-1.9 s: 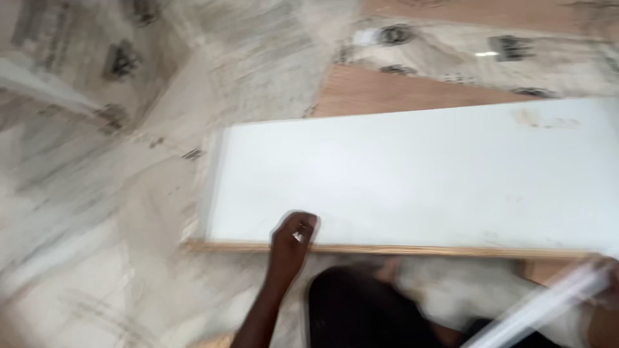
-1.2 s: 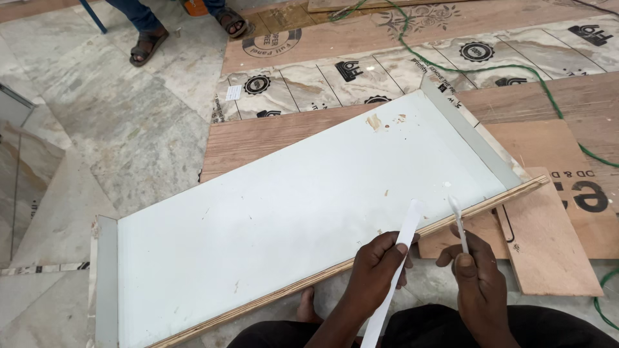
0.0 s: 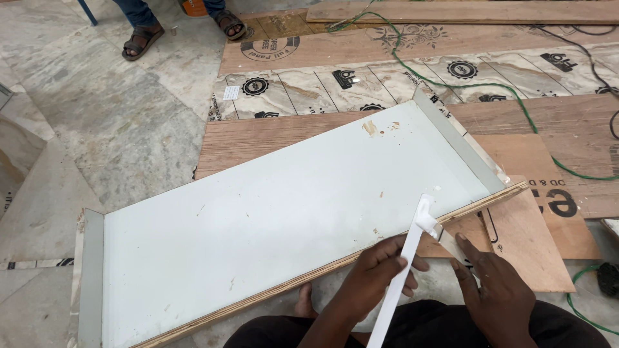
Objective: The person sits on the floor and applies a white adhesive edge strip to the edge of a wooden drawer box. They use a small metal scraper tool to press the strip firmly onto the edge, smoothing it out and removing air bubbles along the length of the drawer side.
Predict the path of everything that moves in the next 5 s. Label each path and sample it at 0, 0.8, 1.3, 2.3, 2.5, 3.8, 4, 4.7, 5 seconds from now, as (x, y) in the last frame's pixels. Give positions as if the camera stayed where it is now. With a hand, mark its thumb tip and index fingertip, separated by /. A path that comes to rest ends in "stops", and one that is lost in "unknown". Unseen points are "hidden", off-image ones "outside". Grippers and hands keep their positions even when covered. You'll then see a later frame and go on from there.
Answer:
long white edge strip: (399, 278) (397, 278) (405, 261) (411, 274) (408, 274) (408, 262) stops
small flat scraper: (449, 244) (466, 255) (489, 242) (449, 238) (449, 247) (490, 173) (504, 168) (491, 184) (498, 179)
left hand: (404, 258)/(417, 241) (389, 274)/(407, 271) (398, 253)/(413, 249) (405, 267)/(418, 250) (403, 266)/(416, 248) (399, 265)/(411, 246) (398, 264)/(410, 245) stops
right hand: (453, 263)/(463, 235) (478, 283)/(473, 265) (492, 277)/(489, 254) (443, 256)/(451, 236) (445, 263)/(455, 245) (505, 198)/(503, 177) (514, 197)/(521, 174) (503, 210)/(507, 189) (504, 211)/(509, 189)

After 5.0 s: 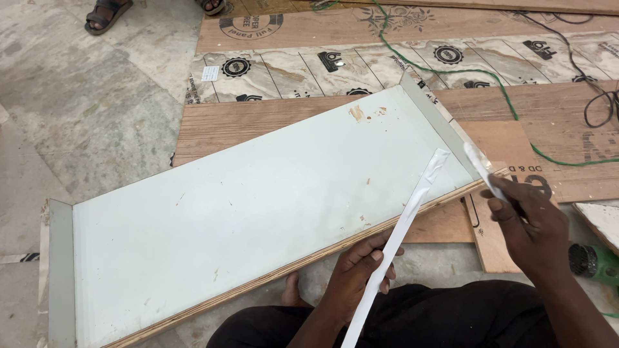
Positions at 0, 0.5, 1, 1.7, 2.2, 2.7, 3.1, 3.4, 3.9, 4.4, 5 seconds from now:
long white edge strip: (391, 251) (392, 252) (389, 253) (389, 250) (385, 250) (379, 247) (381, 249) (383, 248) (380, 245) stops
small flat scraper: (483, 169) (456, 182) (433, 210) (441, 193) (424, 215) (439, 182) (426, 206) (416, 212) (440, 215) (426, 202) (416, 229)
left hand: (381, 252)/(393, 232) (383, 254)/(395, 234) (379, 251)/(394, 233) (381, 250)/(394, 232) (376, 247)/(389, 232) (373, 244)/(382, 238) (374, 249)/(385, 238) (377, 250)/(389, 235) (372, 246)/(386, 234) (378, 249)/(392, 239) (373, 243)/(385, 233)
right hand: (487, 201)/(493, 179) (470, 208)/(466, 183) (436, 235)/(439, 215) (460, 218)/(453, 195) (427, 241)/(432, 222) (455, 210)/(451, 188) (444, 229)/(435, 210) (420, 238)/(424, 218) (455, 244)/(450, 225) (443, 226)/(440, 205) (420, 252)/(423, 233)

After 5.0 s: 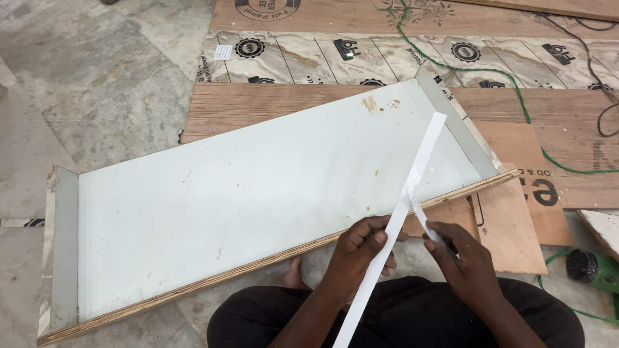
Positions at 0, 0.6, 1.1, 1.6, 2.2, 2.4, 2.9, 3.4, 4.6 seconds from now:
long white edge strip: (392, 232) (387, 229) (392, 226) (396, 197) (389, 184) (397, 177) (393, 180) (387, 175) (389, 132)
small flat scraper: (426, 222) (446, 202) (427, 207) (416, 198) (439, 191) (432, 165) (420, 186) (409, 206) (405, 150)
left hand: (383, 231)/(396, 223) (380, 238)/(394, 226) (381, 238)/(395, 219) (377, 228)/(391, 217) (366, 218)/(382, 206) (371, 218)/(384, 204) (368, 221)/(384, 208) (367, 204)/(378, 193) (362, 179)/(378, 167)
right hand: (428, 245)/(431, 227) (459, 226)/(457, 207) (451, 227)/(441, 211) (423, 220)/(424, 203) (451, 209)/(449, 195) (448, 185)/(444, 171) (436, 205)/(428, 193) (423, 222)/(422, 205) (420, 166)/(415, 153)

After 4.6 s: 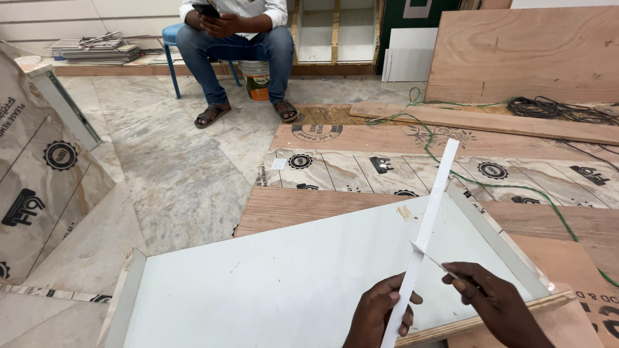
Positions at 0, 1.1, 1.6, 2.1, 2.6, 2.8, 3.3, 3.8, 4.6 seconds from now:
long white edge strip: (420, 246) (414, 260) (405, 273) (413, 270) (414, 277) (413, 273) (413, 260) (415, 253) (415, 270)
small flat scraper: (438, 264) (432, 266) (438, 299) (438, 262) (435, 273) (440, 284) (452, 255) (435, 267) (449, 261)
left hand: (396, 292)/(412, 280) (393, 289)/(407, 281) (395, 292)/(406, 279) (399, 292)/(409, 281) (403, 311)/(412, 284) (403, 304)/(411, 279) (399, 299)/(406, 277) (394, 291)/(405, 281) (402, 306)/(411, 281)
right hand: (456, 282)/(449, 268) (451, 288)/(442, 274) (456, 315)/(450, 295) (458, 280)/(451, 266) (442, 294)/(443, 278) (448, 306)/(448, 288) (470, 278)/(463, 259) (450, 288)/(443, 271) (466, 284)/(464, 270)

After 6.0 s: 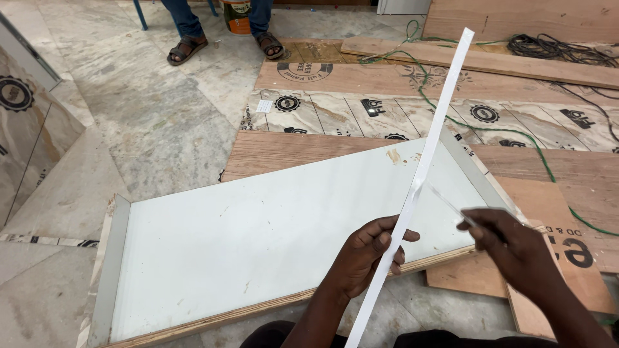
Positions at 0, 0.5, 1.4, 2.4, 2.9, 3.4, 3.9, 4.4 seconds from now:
long white edge strip: (414, 191) (411, 199) (414, 190) (396, 208) (405, 203) (403, 203) (409, 191) (407, 197)
small flat scraper: (450, 205) (434, 213) (436, 206) (446, 207) (422, 215) (432, 230) (432, 211) (428, 206)
right hand: (472, 231)/(466, 214) (451, 231)/(442, 216) (452, 226)/(447, 211) (464, 231)/(458, 215) (443, 232)/(437, 217) (444, 251)/(442, 234) (445, 232)/(441, 215) (442, 231)/(439, 215)

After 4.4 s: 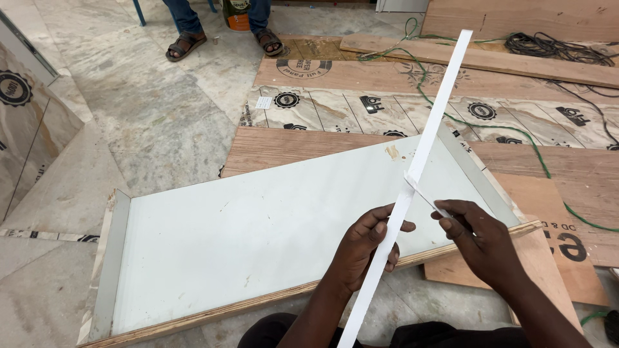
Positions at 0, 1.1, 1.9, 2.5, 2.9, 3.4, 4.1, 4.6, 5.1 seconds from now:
long white edge strip: (408, 189) (407, 203) (409, 186) (404, 196) (407, 190) (403, 197) (408, 205) (409, 196) (414, 197)
small flat scraper: (428, 199) (430, 210) (445, 226) (459, 205) (436, 202) (413, 219) (434, 217) (438, 226) (437, 212)
left hand: (381, 220)/(400, 209) (388, 231)/(401, 211) (380, 227)/(397, 212) (378, 225)/(395, 209) (378, 226)/(396, 210) (382, 234)/(397, 218) (387, 239)/(403, 211) (386, 246)/(400, 210) (387, 249)/(403, 214)
right hand: (441, 224)/(439, 208) (446, 229)/(439, 213) (465, 233)/(450, 235) (477, 225)/(467, 217) (458, 226)/(452, 207) (445, 241)/(439, 221) (459, 240)/(450, 221) (456, 255)/(453, 234) (463, 239)/(457, 219)

